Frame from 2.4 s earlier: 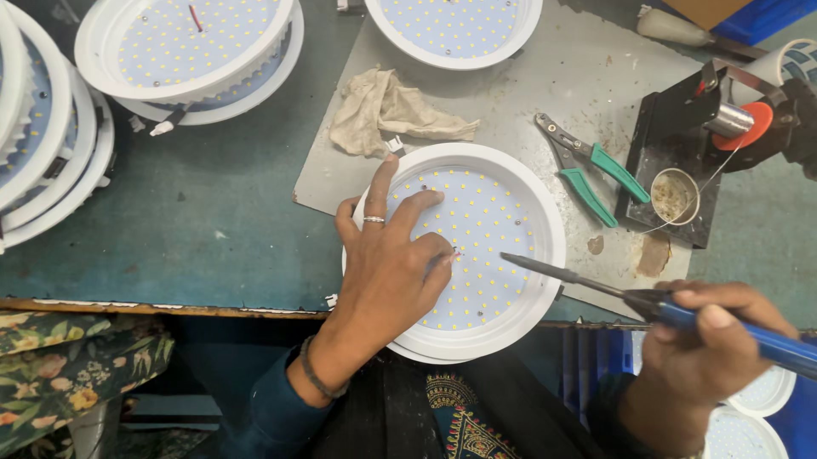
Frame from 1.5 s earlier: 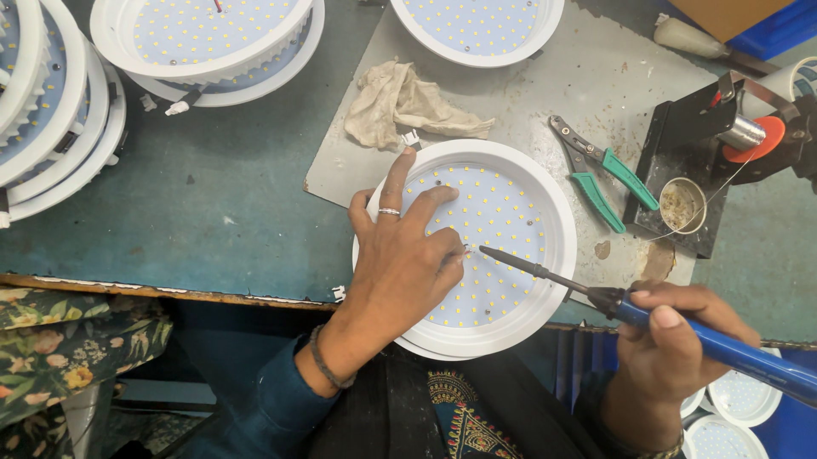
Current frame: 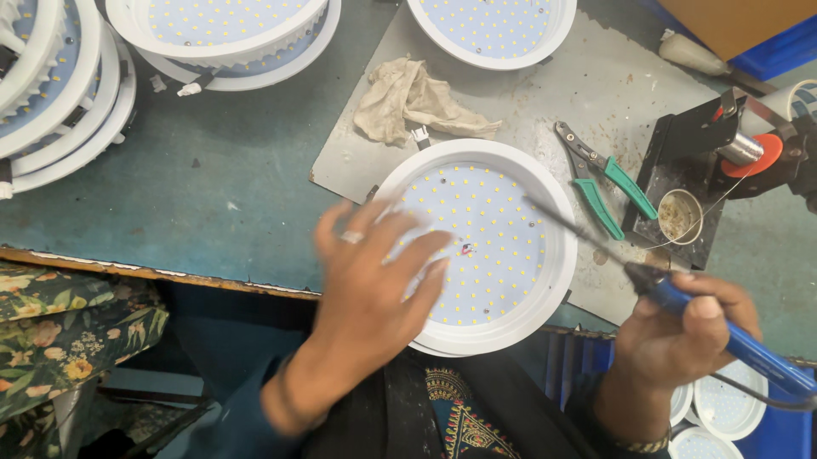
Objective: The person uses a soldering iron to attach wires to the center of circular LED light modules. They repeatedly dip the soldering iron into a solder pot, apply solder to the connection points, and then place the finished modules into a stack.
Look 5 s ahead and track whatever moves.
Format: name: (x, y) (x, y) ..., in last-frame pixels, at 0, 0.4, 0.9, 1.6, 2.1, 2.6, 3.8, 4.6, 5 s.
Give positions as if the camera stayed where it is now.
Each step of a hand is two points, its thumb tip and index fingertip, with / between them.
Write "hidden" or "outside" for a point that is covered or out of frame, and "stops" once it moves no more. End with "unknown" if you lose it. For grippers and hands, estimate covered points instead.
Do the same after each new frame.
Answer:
blue-handled soldering iron: (670, 296) (655, 244) (580, 225) (561, 250) (555, 245) (573, 262) (681, 290) (612, 301) (607, 299)
round white LED module: (467, 246) (464, 259) (446, 242) (455, 242) (456, 236) (457, 240) (469, 234) (456, 233) (453, 234)
left hand: (438, 269)/(442, 243) (423, 346)/(404, 324) (384, 181)/(451, 141) (460, 256)/(462, 252) (464, 248)/(458, 243) (459, 249)/(447, 246) (457, 243)/(451, 243) (448, 241)/(439, 238) (445, 242)/(439, 238)
right hand: (709, 308)/(683, 295) (674, 302)/(676, 243) (528, 262)/(583, 215) (530, 292)/(559, 258) (525, 289)/(555, 257) (524, 295)/(573, 273) (638, 317)/(704, 307) (625, 299)/(609, 288) (618, 294)/(602, 282)

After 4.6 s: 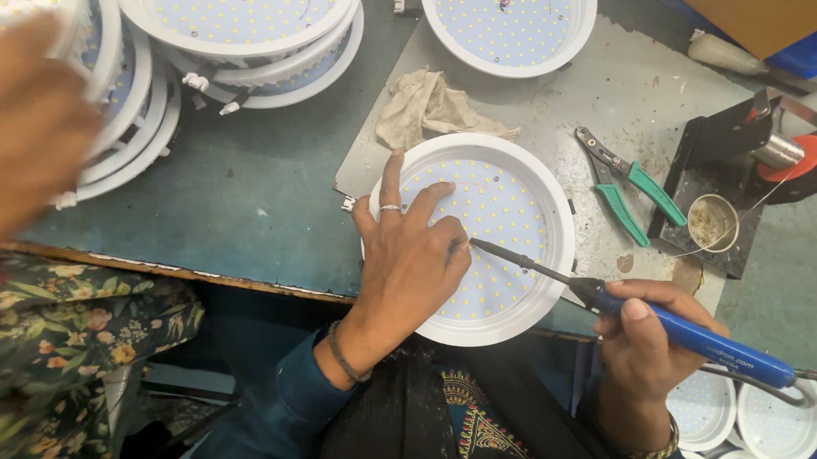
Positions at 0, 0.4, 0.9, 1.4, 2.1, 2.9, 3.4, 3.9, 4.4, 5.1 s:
blue-handled soldering iron: (625, 307) (619, 304) (630, 304) (621, 303) (667, 314) (777, 327) (760, 327) (654, 322) (625, 296) (621, 298)
round white LED module: (468, 238) (462, 240) (460, 242) (457, 243) (465, 252) (507, 115) (519, 194) (472, 237) (457, 237) (452, 239)
left hand: (460, 246)/(452, 243) (458, 247)/(452, 244) (457, 248)/(452, 245) (456, 247)/(451, 244) (431, 189)/(412, 142) (399, 48)/outside (411, 109)/(427, 50) (454, 206)/(461, 186) (448, 241)/(440, 236) (446, 239)/(441, 238)
right hand: (638, 306)/(623, 295) (629, 299)/(615, 288) (645, 298)/(629, 291) (629, 299)/(615, 291) (689, 316)/(672, 303) outside/(798, 336) (805, 367)/(774, 335) (688, 331)/(678, 327) (651, 299)/(623, 288) (641, 297)/(622, 288)

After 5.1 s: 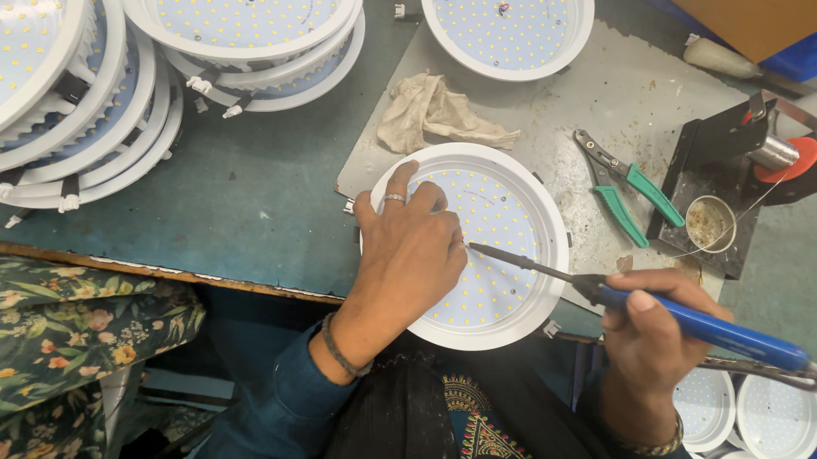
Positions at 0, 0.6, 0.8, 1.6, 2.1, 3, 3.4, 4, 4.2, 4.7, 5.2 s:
blue-handled soldering iron: (628, 301) (680, 298) (738, 312) (654, 278) (569, 236) (594, 213) (587, 216) (590, 215) (593, 214) (607, 215) (685, 308)
round white LED module: (463, 245) (465, 246) (466, 251) outside (495, 60) stops
round white LED module: (462, 255) (462, 255) (462, 255) (462, 255) (477, 239) (497, 253) (492, 255) (496, 257) (497, 256) (501, 256) (490, 258)
left hand: (455, 243)/(450, 242) (428, 183)/(419, 154) (431, 179)/(423, 160) (463, 10)/outside (456, 254)/(467, 252) (483, 275)/(493, 263) (491, 266)/(487, 264) (488, 269)/(487, 266) (486, 269)/(481, 266) (481, 268)/(483, 265) (476, 268)/(475, 267)
right hand: (648, 300)/(629, 291) (719, 314)/(688, 301) (787, 337)/(756, 318) (658, 307)/(661, 266) (530, 293)/(566, 242) (561, 267)/(590, 214) (558, 268)/(584, 217) (560, 270)/(586, 220) (563, 270)/(589, 219) (570, 261)/(603, 220) (714, 340)/(737, 309)

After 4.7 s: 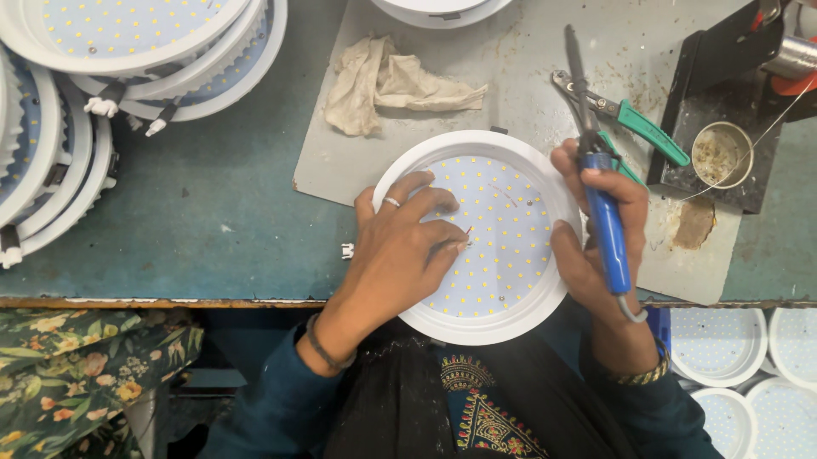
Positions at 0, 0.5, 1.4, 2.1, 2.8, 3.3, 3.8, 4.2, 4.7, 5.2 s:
blue-handled soldering iron: (596, 168) (693, 270) (626, 293) (654, 287) (645, 207) (558, 209) (539, 241) (560, 245) (565, 265) (766, 273)
round white LED module: (474, 237) (466, 239) (453, 243) (453, 243) (434, 267) (435, 243) stops
left hand: (458, 249)/(461, 245) (453, 249)/(453, 247) (445, 251)/(445, 249) (444, 248)/(446, 250) (378, 217)/(386, 163) (425, 214)/(425, 203) (441, 256)/(433, 252) (432, 262)/(424, 264) (433, 257)/(427, 259) (436, 260)/(432, 257)
right hand: (560, 225)/(590, 177) (727, 308)/(756, 266) (633, 286)/(621, 278) (669, 281)/(666, 278) (656, 269)/(662, 211) (532, 266)/(546, 225) (521, 283)/(532, 263) (527, 288)/(546, 277) (509, 298)/(546, 291) (671, 285)/(750, 293)

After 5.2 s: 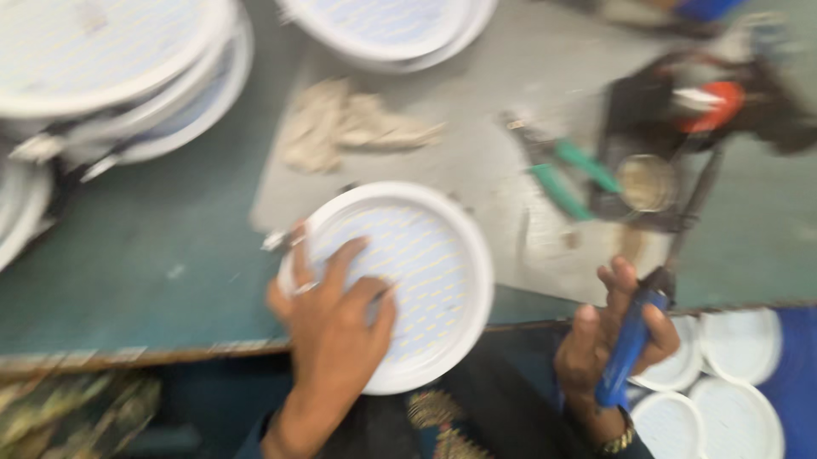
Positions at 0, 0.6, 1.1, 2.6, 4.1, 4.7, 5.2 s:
blue-handled soldering iron: (654, 293) (811, 319) (803, 302) outside (638, 267) (569, 288) (552, 296)
round white LED module: (386, 287) (394, 278) (398, 271) (394, 269) (395, 281) stops
left hand: (385, 301)/(381, 297) (390, 300)/(381, 291) (398, 296)/(387, 287) (394, 284)/(383, 277) (397, 290)/(388, 289) stops
right hand: (588, 309)/(645, 310) outside outside/(809, 286) outside (678, 255)/(650, 264) (594, 283)/(574, 283) (565, 294)/(549, 288)

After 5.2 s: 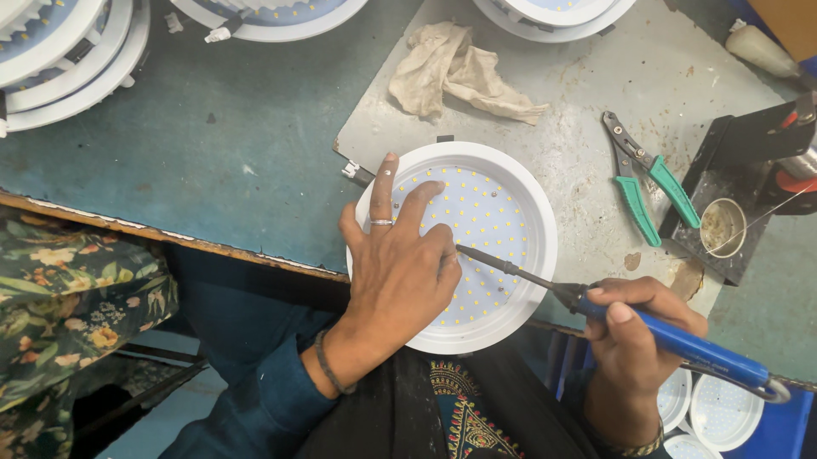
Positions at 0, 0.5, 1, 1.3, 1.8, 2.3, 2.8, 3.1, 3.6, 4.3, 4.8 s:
blue-handled soldering iron: (603, 307) (611, 309) (606, 305) (617, 314) (602, 322) (617, 319) (620, 320) (608, 319) (612, 318) (614, 321) (602, 319)
right hand: (620, 310)/(599, 298) (639, 310)/(614, 301) (625, 306)/(601, 297) (637, 318)/(615, 303) (608, 319)/(594, 304) (640, 323)/(616, 311) (639, 323)/(625, 309) (633, 324)/(607, 314) (642, 323)/(615, 310) (634, 321)/(613, 310) (619, 319)/(599, 309)

